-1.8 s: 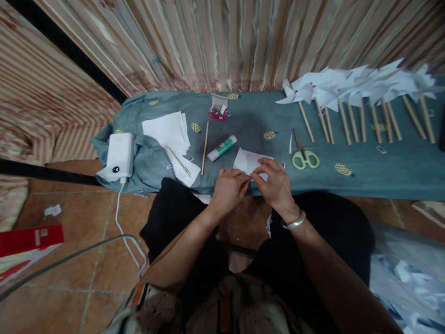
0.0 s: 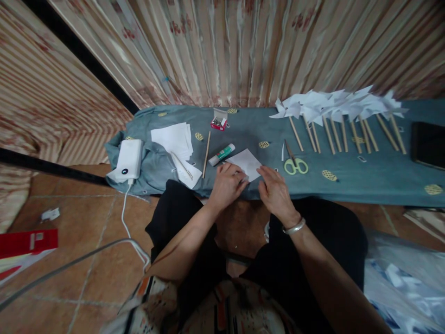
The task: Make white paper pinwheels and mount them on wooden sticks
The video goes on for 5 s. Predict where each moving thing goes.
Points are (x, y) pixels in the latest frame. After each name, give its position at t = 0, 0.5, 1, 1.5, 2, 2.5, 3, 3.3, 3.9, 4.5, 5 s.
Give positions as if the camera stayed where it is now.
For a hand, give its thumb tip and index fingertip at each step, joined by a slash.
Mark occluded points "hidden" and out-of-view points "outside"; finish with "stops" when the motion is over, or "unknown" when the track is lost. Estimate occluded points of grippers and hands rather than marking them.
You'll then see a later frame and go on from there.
left hand: (247, 181)/(247, 177) (250, 181)/(248, 183) (245, 186)/(247, 187) (246, 189)/(247, 190) (248, 191)/(251, 189) (248, 192)/(252, 189) (248, 192)/(252, 189) (248, 192)/(252, 190) (249, 191)/(252, 189) (250, 190)/(249, 187) (241, 183)/(243, 182)
right hand: (262, 182)/(255, 170) (264, 182)/(257, 171) (260, 186)/(259, 178) (259, 181)/(256, 181) (253, 178)/(253, 181) (252, 178)/(253, 180) (252, 179)/(253, 179) (253, 178)/(249, 178) (255, 185)/(246, 179) (251, 184)/(243, 178) (266, 182)/(257, 170)

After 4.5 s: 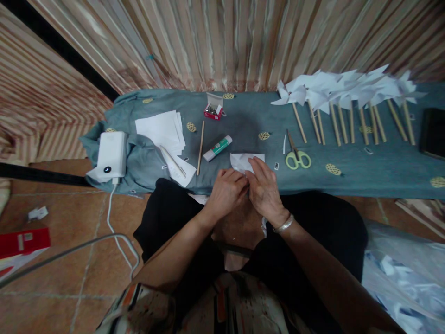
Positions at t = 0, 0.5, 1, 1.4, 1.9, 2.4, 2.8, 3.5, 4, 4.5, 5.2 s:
left hand: (248, 188)/(247, 185) (239, 180)/(242, 179) (255, 193)/(253, 183) (249, 187)/(250, 186) (249, 186)/(250, 185) (242, 187)/(244, 184) (242, 187)/(243, 186) (244, 188)/(246, 186) stops
right hand: (250, 181)/(241, 175) (266, 179)/(256, 166) (272, 178)/(262, 167) (271, 181)/(262, 172) (265, 186)/(260, 173) (267, 186)/(260, 180) (262, 186)/(259, 178) (255, 176)/(253, 177) stops

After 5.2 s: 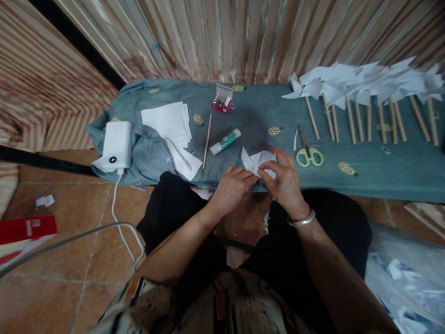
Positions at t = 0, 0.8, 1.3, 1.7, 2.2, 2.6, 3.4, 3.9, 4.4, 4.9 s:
white paper pinwheel: (258, 164) (257, 164) (257, 163) (255, 163) (257, 164) (264, 168) (264, 150) (258, 145) (254, 145) (257, 152)
left hand: (253, 184)/(257, 181) (253, 184)/(258, 180) (251, 179)/(254, 176) (244, 170)/(244, 164) (241, 163)/(246, 169) (251, 158)/(258, 165) (266, 154)/(262, 147) (259, 148)/(257, 142) (249, 147)/(249, 140) (254, 153)/(253, 146)
right hand: (260, 170)/(257, 171) (266, 177)/(255, 169) (259, 180)/(254, 169) (260, 173)/(253, 171) (261, 171)/(253, 170) (266, 179)/(259, 171) (269, 171)/(258, 155) (264, 167)/(256, 149) (285, 149)/(281, 147) (268, 157)/(269, 156)

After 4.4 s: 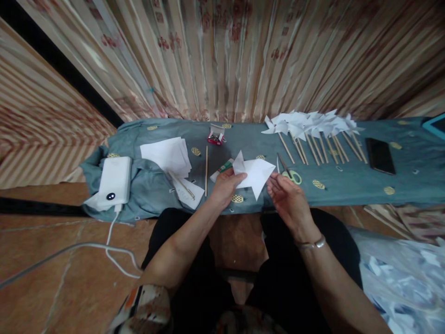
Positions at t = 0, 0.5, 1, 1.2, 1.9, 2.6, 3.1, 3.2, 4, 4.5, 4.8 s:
white paper pinwheel: (252, 173) (255, 179) (256, 180) (256, 182) (258, 189) (259, 193) (260, 195) (261, 195) (258, 184) (258, 185) (256, 186)
left hand: (249, 176)/(247, 169) (253, 180)/(251, 173) (255, 181)/(250, 175) (255, 185)/(252, 177) (260, 194)/(256, 186) (257, 196)/(256, 189) (262, 197)/(260, 187) (262, 198)/(260, 188) (257, 185)/(254, 180) (258, 186)/(254, 181) (255, 187)/(251, 180)
right hand: (276, 175)/(273, 174) (266, 183)/(265, 181) (271, 189)/(268, 181) (268, 198)/(262, 186) (265, 204)/(258, 197) (268, 209)/(257, 203) (268, 201)/(263, 199) (266, 202)/(263, 200) (274, 189)/(267, 190) (265, 194)/(264, 191) (271, 198)/(268, 184)

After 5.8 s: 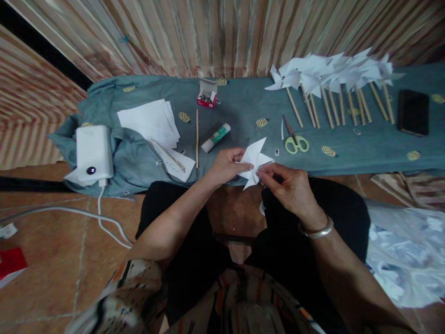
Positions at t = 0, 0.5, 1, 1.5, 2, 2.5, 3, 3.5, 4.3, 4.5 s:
white paper pinwheel: (254, 163) (255, 162) (256, 163) (258, 163) (256, 163) (256, 162) (257, 163) (256, 163) (250, 149) (249, 149)
left hand: (257, 170)/(255, 160) (259, 167)/(255, 156) (259, 167)/(256, 159) (260, 168)/(256, 158) (260, 167)/(255, 158) (259, 167)/(255, 157) (262, 168)/(256, 157) (259, 166)/(255, 156) (251, 149)/(245, 142) (252, 150)/(244, 143)
right hand: (259, 175)/(256, 176) (260, 170)/(260, 173) (260, 170)/(261, 173) (260, 168)/(262, 172) (259, 167)/(261, 171) (259, 167)/(262, 171) (260, 167)/(261, 171) (259, 167)/(261, 171) (258, 155)/(252, 160) (253, 152)/(251, 156)

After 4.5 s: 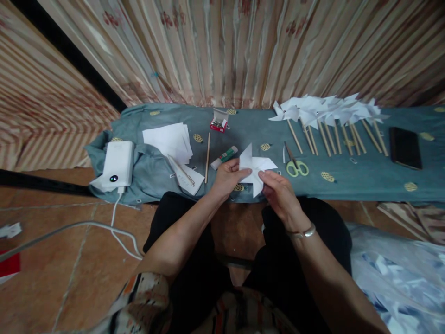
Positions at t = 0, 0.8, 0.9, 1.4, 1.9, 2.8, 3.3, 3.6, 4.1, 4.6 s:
white paper pinwheel: (254, 170) (253, 171) (253, 171) (252, 175) (250, 168) (198, 131) (238, 154) (248, 160) (253, 162) (254, 163)
left hand: (257, 171)/(251, 164) (256, 174)/(249, 166) (256, 175)/(249, 167) (256, 180)/(248, 169) (254, 170)/(246, 163) (201, 130)/(194, 125) (241, 156)/(234, 151) (252, 162)/(245, 154) (256, 164)/(250, 159) (255, 166)/(251, 160)
right hand: (258, 173)/(256, 176) (251, 172)/(251, 172) (251, 173)/(251, 174) (251, 177)/(252, 177) (264, 164)/(263, 166) (258, 159)/(258, 160) (266, 154)/(250, 159) (254, 163)/(254, 162) (255, 164)/(255, 159) (255, 165)/(256, 164)

